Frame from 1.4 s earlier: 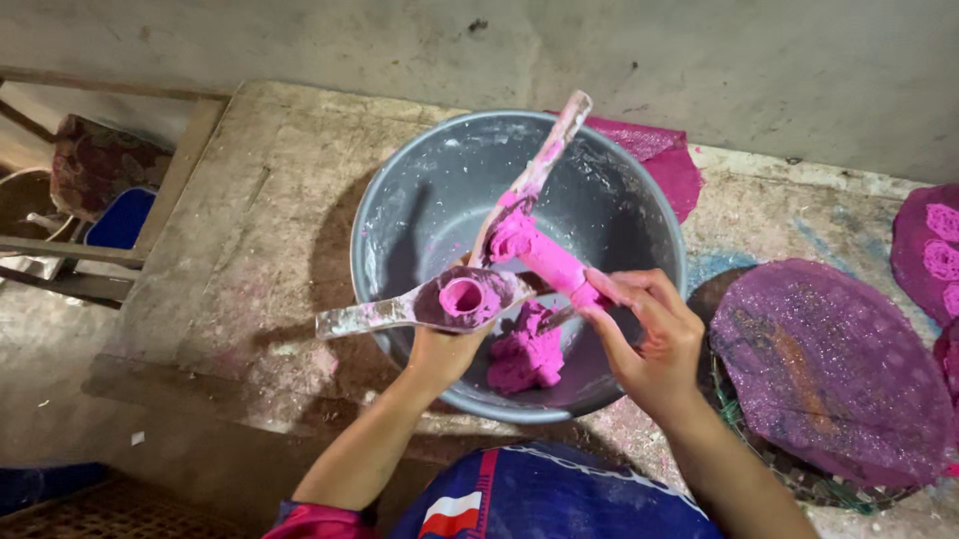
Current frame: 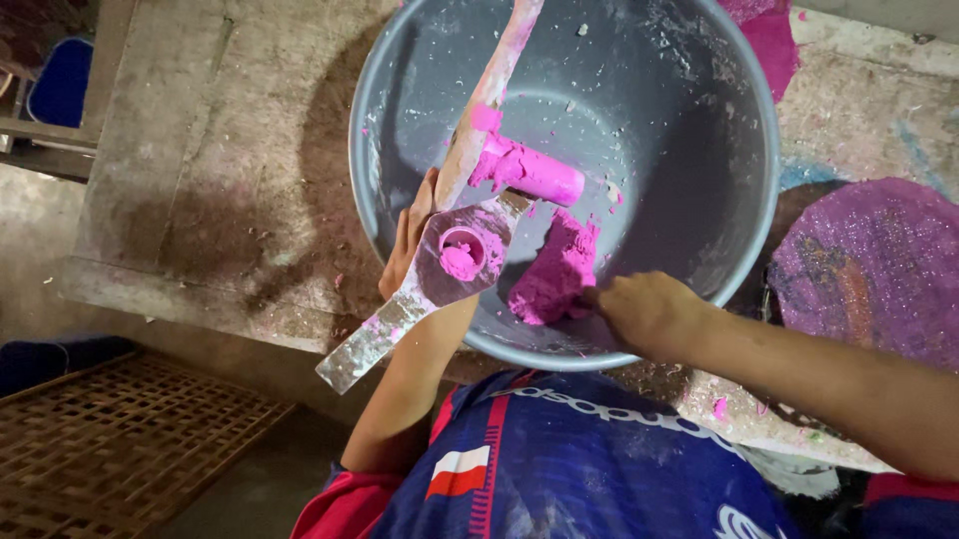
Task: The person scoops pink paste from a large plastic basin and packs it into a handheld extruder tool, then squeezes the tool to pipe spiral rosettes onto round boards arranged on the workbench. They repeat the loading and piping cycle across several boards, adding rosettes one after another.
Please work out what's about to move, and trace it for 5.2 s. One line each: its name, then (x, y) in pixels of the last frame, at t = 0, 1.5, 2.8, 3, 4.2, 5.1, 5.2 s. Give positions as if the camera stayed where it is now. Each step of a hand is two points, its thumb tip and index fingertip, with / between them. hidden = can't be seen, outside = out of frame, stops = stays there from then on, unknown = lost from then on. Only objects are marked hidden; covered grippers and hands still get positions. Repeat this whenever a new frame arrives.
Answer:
wooden two-handled extruder press: (465, 240) (517, 217) (526, 195) (520, 205) (502, 139) (758, 388) (817, 413)
small thin spatula: (581, 298) (598, 260) (594, 222) (607, 257) (577, 228) (564, 270) (562, 276)
left hand: (484, 238)/(463, 208) (526, 222)/(537, 165) (548, 222)/(549, 152) (532, 224)/(529, 161) (504, 150)/(479, 71) (684, 373)/(701, 323) (739, 396)/(762, 344)
right hand: (615, 325)/(605, 320) (724, 305)/(688, 261) (705, 258)/(673, 227) (688, 281)/(652, 244) (601, 254)/(591, 212) (897, 491)/outside (918, 522)/outside

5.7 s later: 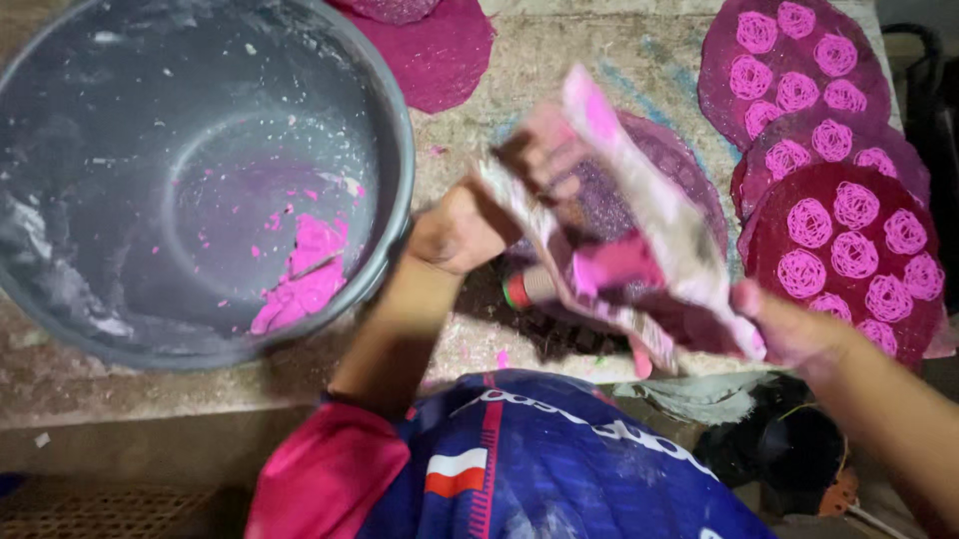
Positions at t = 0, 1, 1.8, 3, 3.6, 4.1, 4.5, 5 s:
wooden two-handled extruder press: (622, 255) (618, 215) (616, 203) (597, 157) (598, 140) (610, 135) (635, 162) (632, 118)
left hand: (458, 243)/(551, 121) (498, 111)/(520, 109) (532, 151)/(561, 188) (477, 68)/(506, 75) (478, 49)/(513, 48) (507, 157)/(511, 136) (520, 33)/(565, 43) (518, 13)/(547, 44)
right hand: (741, 288)/(632, 311) (683, 245)/(667, 291) (685, 230)/(662, 278) (652, 173)/(651, 221) (647, 160)/(647, 202) (660, 163)/(652, 190) (695, 177)/(661, 229) (684, 139)/(689, 183)

